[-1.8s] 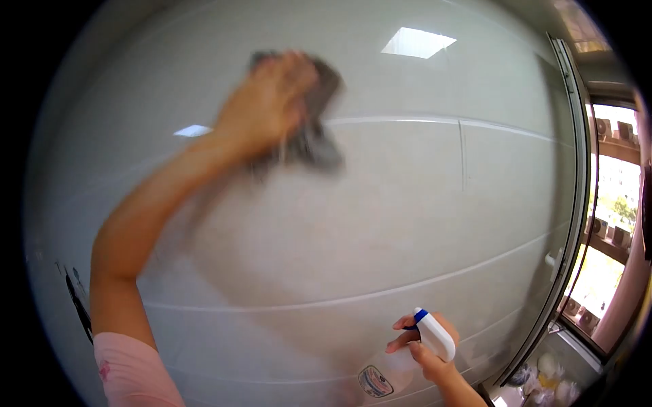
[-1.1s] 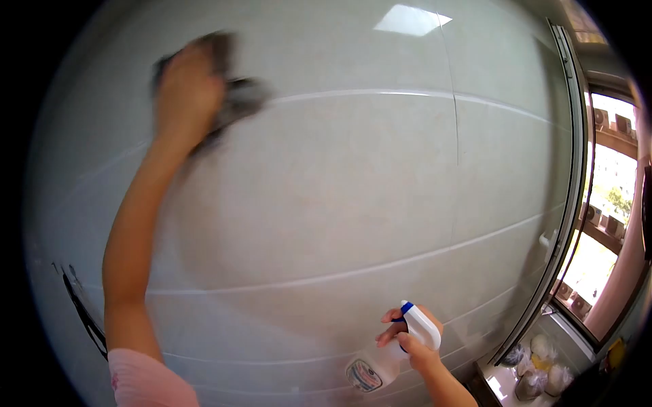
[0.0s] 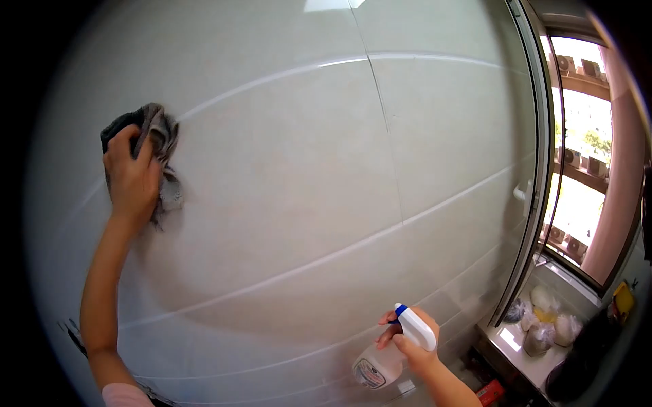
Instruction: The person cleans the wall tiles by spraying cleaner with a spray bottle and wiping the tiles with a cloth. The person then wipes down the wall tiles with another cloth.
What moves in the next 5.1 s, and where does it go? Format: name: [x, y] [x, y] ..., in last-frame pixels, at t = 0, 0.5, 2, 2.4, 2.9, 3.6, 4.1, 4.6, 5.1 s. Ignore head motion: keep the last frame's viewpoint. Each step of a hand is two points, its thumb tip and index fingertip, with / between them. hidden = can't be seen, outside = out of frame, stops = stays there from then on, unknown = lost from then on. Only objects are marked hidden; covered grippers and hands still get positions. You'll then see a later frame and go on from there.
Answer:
gray cleaning cloth: [149, 149] [346, 64] [126, 273] [170, 313] [313, 265] [309, 192] [250, 292] [324, 272] [270, 280]
white spray bottle with blue nozzle: [391, 353] [383, 369] [340, 381] [324, 381] [348, 385] [411, 372] [425, 382] [392, 379] [415, 380]
left hand: [153, 155]/[162, 121] [357, 65]/[373, 51] [142, 274]/[129, 263] [183, 322]/[176, 308] [321, 287]/[321, 266] [331, 220]/[335, 195] [269, 300]/[277, 283] [333, 297]/[340, 282] [286, 290]/[288, 284]
right hand: [395, 338]/[392, 314] [393, 349]/[393, 328] [343, 359]/[345, 340] [326, 360]/[327, 339] [353, 370]/[355, 348] [417, 357]/[417, 337] [436, 368]/[437, 350] [399, 361]/[397, 343] [427, 362]/[426, 344]

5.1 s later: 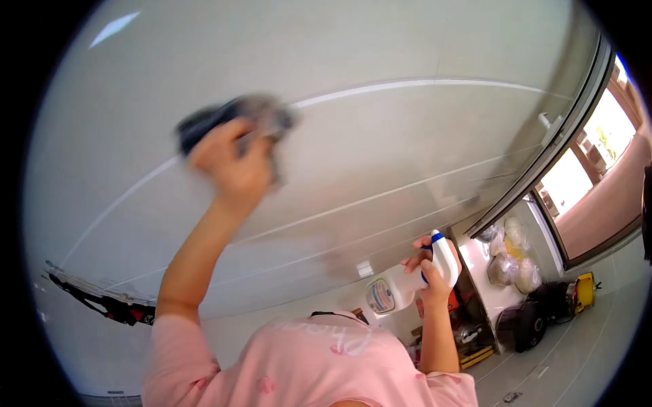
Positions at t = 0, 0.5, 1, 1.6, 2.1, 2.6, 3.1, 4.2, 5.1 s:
gray cleaning cloth: [239, 122] [256, 103] [105, 229] [176, 241] [171, 223] [143, 231] [267, 162] [139, 224] [380, 133]
white spray bottle with blue nozzle: [407, 283] [360, 282] [335, 292] [323, 290] [315, 291] [319, 288] [316, 289] [353, 286] [404, 295]
left hand: [260, 138]/[264, 128] [278, 128]/[282, 112] [111, 218]/[98, 226] [188, 233]/[186, 231] [185, 223]/[177, 214] [153, 228]/[135, 225] [286, 169]/[277, 153] [140, 219]/[140, 224] [376, 167]/[395, 153]
right hand: [425, 263]/[427, 240] [376, 259]/[382, 233] [343, 264]/[349, 233] [324, 260]/[320, 231] [315, 262]/[316, 235] [324, 262]/[325, 233] [322, 262]/[324, 229] [360, 263]/[357, 236] [413, 284]/[418, 260]

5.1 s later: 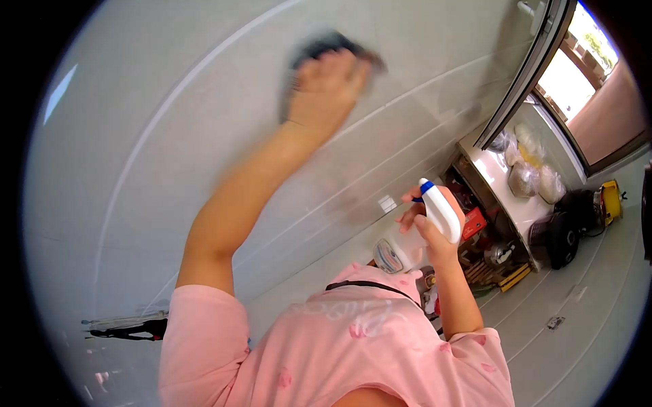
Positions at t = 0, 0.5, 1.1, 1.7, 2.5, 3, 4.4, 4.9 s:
gray cleaning cloth: [328, 56] [332, 30] [130, 155] [166, 220] [185, 234] [187, 232] [239, 185] [235, 181]
white spray bottle with blue nozzle: [412, 236] [430, 236] [402, 219] [407, 226] [323, 238] [291, 227] [325, 230] [324, 228]
left hand: [338, 95]/[355, 72] [352, 66]/[367, 47] [145, 141]/[132, 123] [181, 215]/[176, 204] [193, 233]/[185, 224] [195, 229]/[184, 224] [250, 199]/[255, 186] [251, 194]/[252, 180]
right hand: [419, 221]/[418, 190] [433, 220]/[434, 193] [406, 200]/[403, 173] [416, 201]/[417, 177] [309, 233]/[299, 216] [281, 225]/[274, 216] [316, 224]/[306, 209] [313, 223]/[304, 209]

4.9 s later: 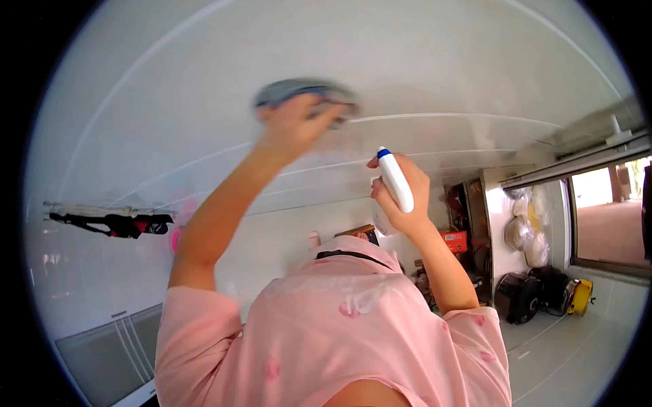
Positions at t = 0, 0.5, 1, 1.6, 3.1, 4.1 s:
gray cleaning cloth: [306, 99] [441, 96] [295, 128] [312, 122] hidden hidden
white spray bottle with blue nozzle: [390, 195] [437, 224] [447, 241] [402, 232] [405, 152] [489, 140]
left hand: [314, 121]/[326, 107] [449, 122]/[461, 116] [298, 147]/[316, 135] [332, 150]/[331, 133] unknown
right hand: [381, 185]/[380, 167] [430, 211]/[437, 197] [446, 225]/[453, 211] [408, 207]/[408, 187] [382, 172]/[385, 157] [466, 162]/[471, 140]

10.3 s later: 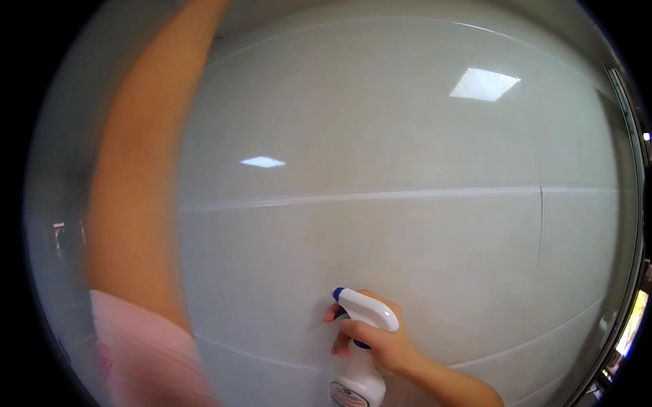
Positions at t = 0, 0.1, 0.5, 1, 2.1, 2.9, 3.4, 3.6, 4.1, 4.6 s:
gray cleaning cloth: hidden hidden [287, 7] [402, 7] [332, 17] [314, 25] [192, 76] [183, 86] [207, 79] [191, 82]
white spray bottle with blue nozzle: hidden hidden [359, 360] [359, 359] [354, 357] [351, 358] [349, 358] [347, 361] [341, 361] [341, 354]

